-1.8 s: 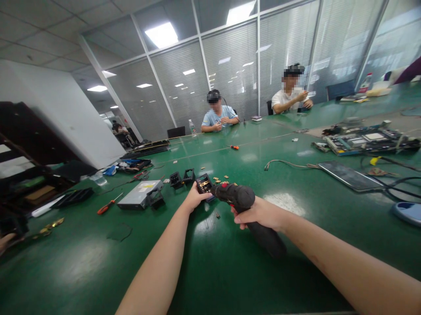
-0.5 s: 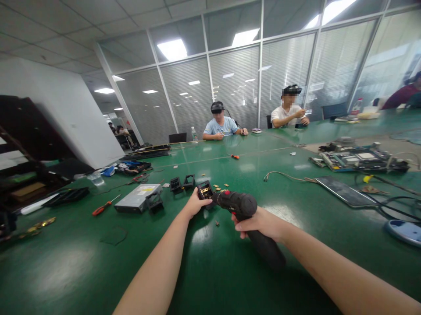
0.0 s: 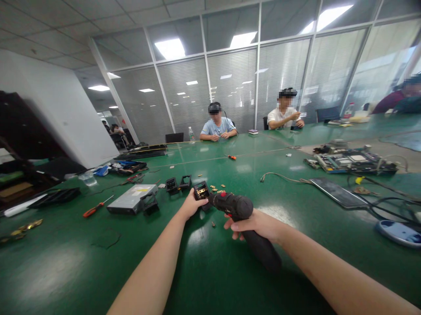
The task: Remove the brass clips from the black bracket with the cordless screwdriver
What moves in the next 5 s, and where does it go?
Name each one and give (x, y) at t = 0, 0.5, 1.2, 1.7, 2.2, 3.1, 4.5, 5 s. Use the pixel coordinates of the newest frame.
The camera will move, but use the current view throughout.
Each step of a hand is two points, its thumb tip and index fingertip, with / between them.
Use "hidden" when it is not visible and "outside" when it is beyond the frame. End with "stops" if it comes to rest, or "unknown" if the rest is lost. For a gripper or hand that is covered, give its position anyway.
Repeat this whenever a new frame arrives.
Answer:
left hand: (208, 200)/(203, 189) (210, 200)/(203, 189) (210, 199)/(204, 189) (210, 199)/(204, 188) (204, 196)/(203, 188) (202, 191)/(202, 188) (203, 192)/(204, 190) (205, 192)/(205, 189)

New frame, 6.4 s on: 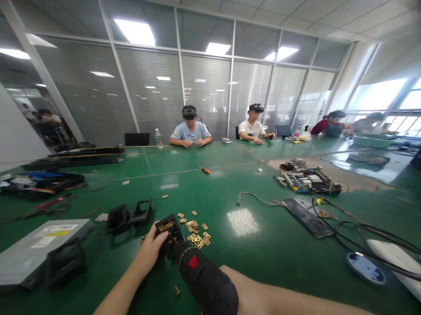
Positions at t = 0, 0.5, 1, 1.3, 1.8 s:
black cordless screwdriver: (210, 278) (208, 275) (211, 273) (218, 269) (214, 280)

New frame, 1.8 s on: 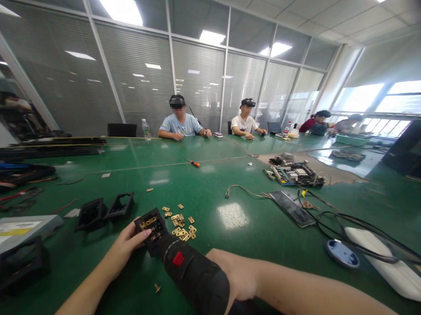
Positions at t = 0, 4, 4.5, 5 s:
black cordless screwdriver: (194, 275) hidden hidden (210, 274)

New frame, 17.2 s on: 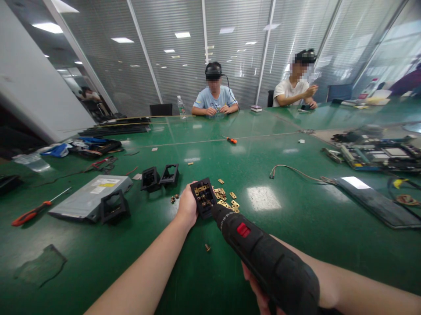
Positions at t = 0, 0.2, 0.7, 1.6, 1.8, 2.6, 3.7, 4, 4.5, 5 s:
right hand: outside/(256, 284) outside/(252, 284) outside/(254, 280) outside/(250, 277) outside/(251, 277) outside/(248, 277) outside/(254, 281) outside/(252, 278) outside/(255, 280) outside/(249, 278)

